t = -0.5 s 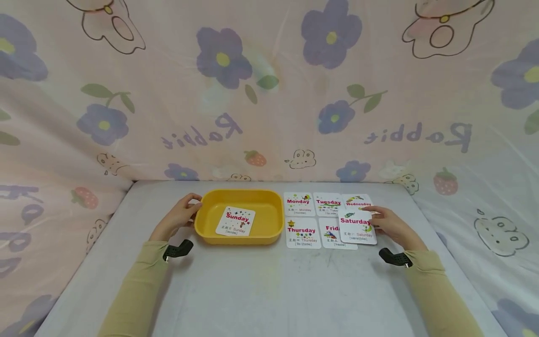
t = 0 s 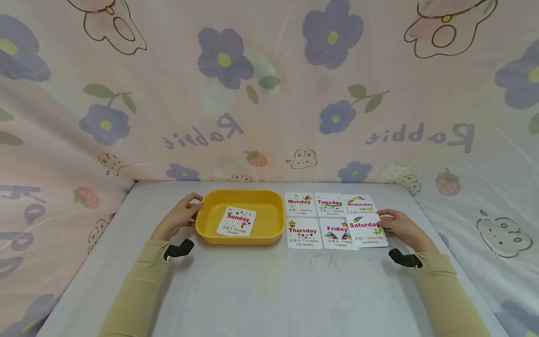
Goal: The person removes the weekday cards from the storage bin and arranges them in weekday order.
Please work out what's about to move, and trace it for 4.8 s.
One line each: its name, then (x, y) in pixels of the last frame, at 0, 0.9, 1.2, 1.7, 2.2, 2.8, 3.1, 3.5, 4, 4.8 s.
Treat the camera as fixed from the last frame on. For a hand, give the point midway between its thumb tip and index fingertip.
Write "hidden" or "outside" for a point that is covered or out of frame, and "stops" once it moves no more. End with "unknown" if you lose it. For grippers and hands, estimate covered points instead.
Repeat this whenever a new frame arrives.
right hand: (381, 220) (391, 226) (390, 226) (389, 229) (389, 226) (348, 197) (319, 189) (289, 193) (263, 200) (257, 204)

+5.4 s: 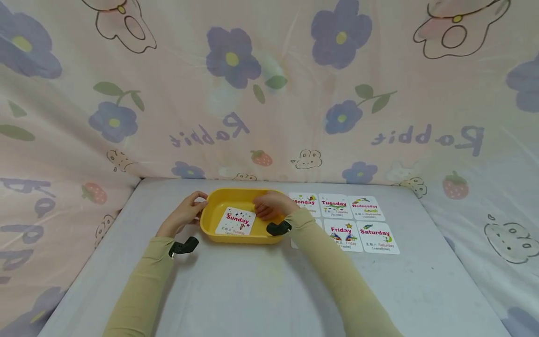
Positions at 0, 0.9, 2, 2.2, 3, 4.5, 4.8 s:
white Sunday flashcard: (236, 223) (233, 221) (282, 202) (292, 204) (316, 245) (312, 270) (312, 272)
right hand: (256, 207) (251, 211) (300, 188) (311, 192) (333, 231) (327, 257) (327, 258)

